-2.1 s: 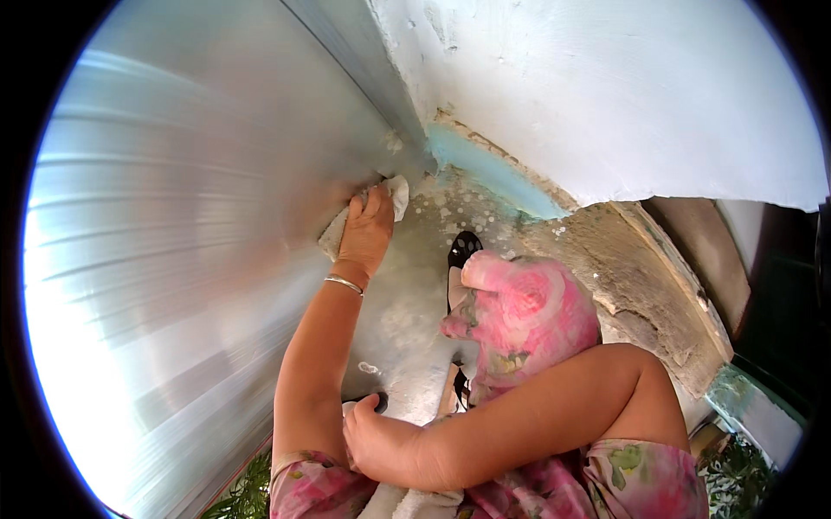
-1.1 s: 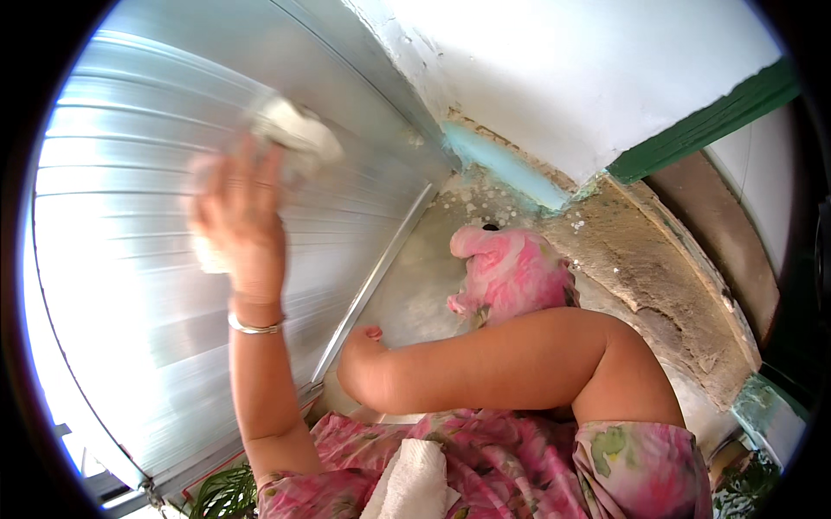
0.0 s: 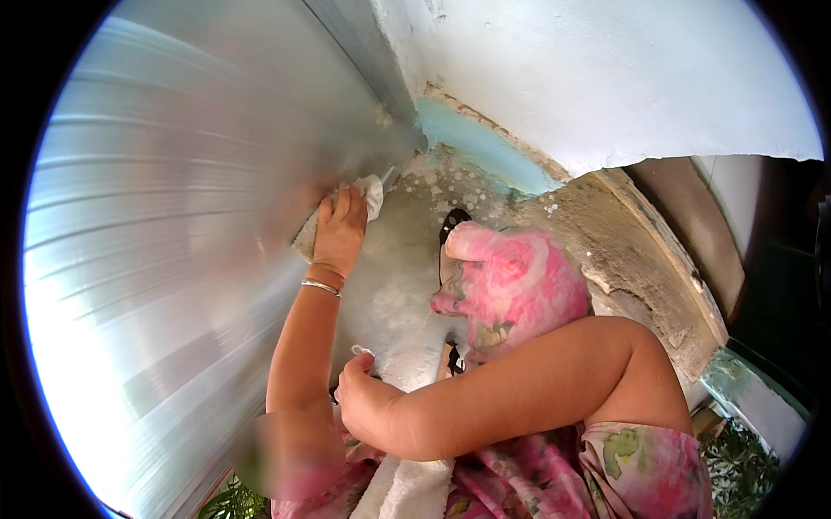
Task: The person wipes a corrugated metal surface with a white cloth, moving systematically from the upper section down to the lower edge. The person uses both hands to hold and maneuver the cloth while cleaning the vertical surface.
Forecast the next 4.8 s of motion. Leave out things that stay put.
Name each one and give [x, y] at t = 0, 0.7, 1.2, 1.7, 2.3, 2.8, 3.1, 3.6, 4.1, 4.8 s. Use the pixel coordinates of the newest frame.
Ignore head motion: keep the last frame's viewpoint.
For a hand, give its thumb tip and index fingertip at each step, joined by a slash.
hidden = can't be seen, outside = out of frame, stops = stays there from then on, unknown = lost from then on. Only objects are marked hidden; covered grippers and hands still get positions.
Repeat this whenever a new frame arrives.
white cleaning cloth: [343, 210] [285, 215] hidden [290, 215] [352, 231] [282, 230] hidden [231, 220] [337, 231] [258, 252]
left hand: [355, 218]/[360, 197] [279, 234]/[290, 201] unknown
right hand: [391, 421]/[374, 398] [393, 409]/[370, 391] [389, 396]/[366, 375] [399, 413]/[375, 391] [385, 423]/[375, 402] [384, 409]/[365, 389] [390, 396]/[365, 375] [402, 404]/[378, 386] [385, 420]/[375, 399] [384, 403]/[366, 383]

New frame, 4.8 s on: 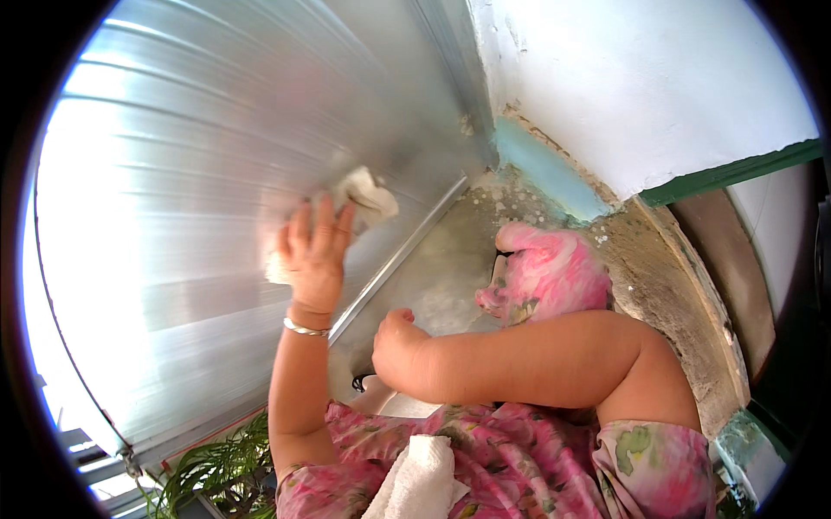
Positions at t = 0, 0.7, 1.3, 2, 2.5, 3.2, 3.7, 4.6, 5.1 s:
white cleaning cloth: [341, 214] [286, 192] [393, 239] [328, 237] [97, 166] [165, 177] [244, 231] [272, 262] [358, 277]
left hand: [329, 235]/[344, 204] [273, 221]/[276, 190] [407, 245]/[412, 231] [328, 251]/[336, 226] [95, 211]/[70, 171] [157, 221]/[143, 180] [243, 255]/[246, 225] [273, 276]/[274, 256] [372, 283]/[376, 269]
right hand: [418, 377]/[405, 357] [434, 378]/[415, 362] [423, 391]/[412, 369] [415, 378]/[405, 364] [424, 344]/[409, 335] [416, 350]/[403, 340] [415, 359]/[409, 356] [430, 386]/[404, 372] unknown

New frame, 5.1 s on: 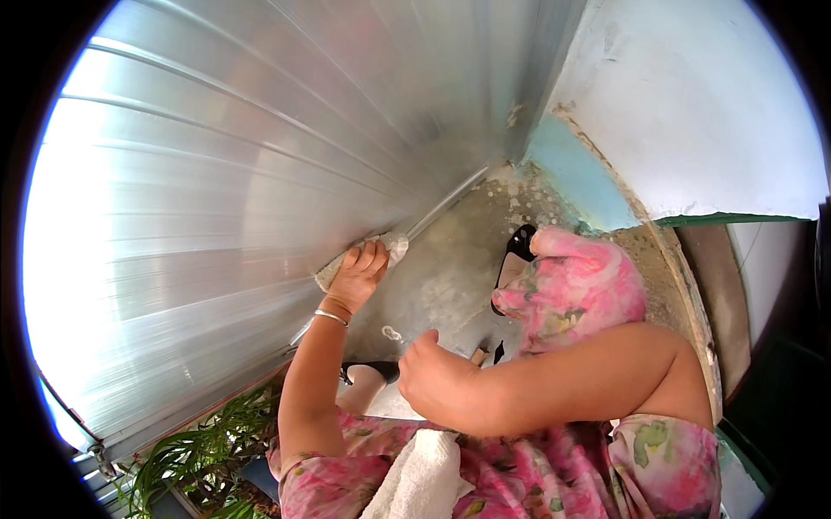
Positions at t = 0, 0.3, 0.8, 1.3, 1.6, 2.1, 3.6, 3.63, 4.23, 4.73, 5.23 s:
white cleaning cloth: [364, 257] [325, 251] [153, 180] [371, 234] [376, 252] [269, 244] [345, 274] [340, 273] [259, 170] [373, 232] [391, 240]
left hand: [378, 265]/[384, 251] [337, 263]/[345, 244] [156, 229]/[113, 202] [387, 244]/[393, 225] [394, 256]/[402, 241] [257, 265]/[267, 241] [358, 280]/[364, 265] [351, 279]/[357, 264] [240, 211]/[240, 174] [389, 237]/[393, 220] [413, 242]/[419, 227]

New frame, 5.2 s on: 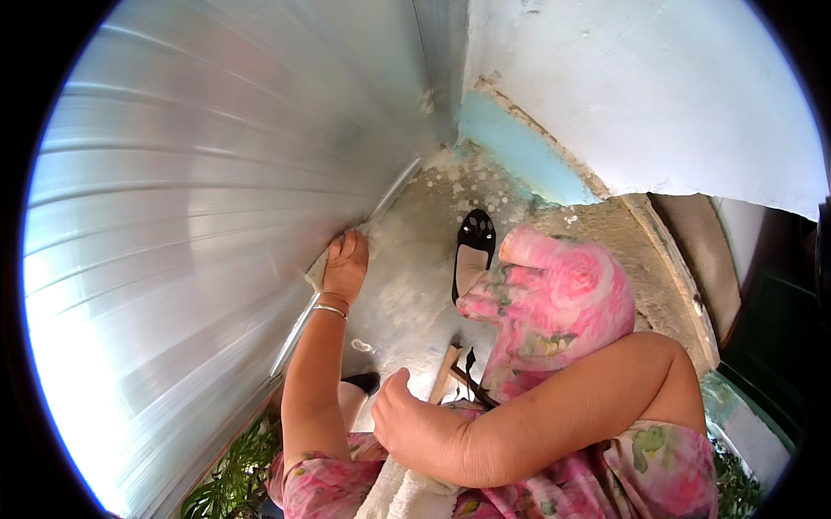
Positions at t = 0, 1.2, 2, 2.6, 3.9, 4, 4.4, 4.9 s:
white cleaning cloth: [334, 259] [328, 249] [300, 266] [321, 253] [330, 243] [338, 244] [343, 250] [290, 334]
left hand: [357, 256]/[360, 239] [342, 254]/[345, 232] [300, 279]/[309, 251] [337, 255]/[340, 233] [348, 246]/[351, 224] [357, 243]/[360, 224] [367, 244]/[366, 234] [314, 320]/[313, 309]
right hand: [414, 434]/[392, 407] [417, 433]/[395, 405] [407, 440]/[386, 413] [407, 440]/[390, 412] [409, 442]/[391, 409] [411, 435]/[393, 404] [407, 434]/[389, 399] [402, 413]/[382, 392]

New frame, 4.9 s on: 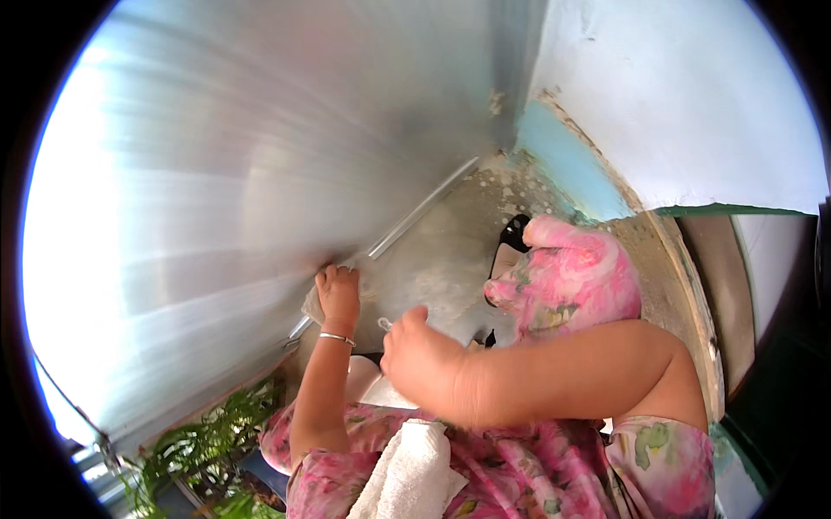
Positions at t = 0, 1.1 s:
white cleaning cloth: [325, 292] [338, 374]
left hand: [351, 284]/[352, 274] [333, 385]/[325, 363]
right hand: [421, 372]/[407, 349] [357, 374]/[359, 367]

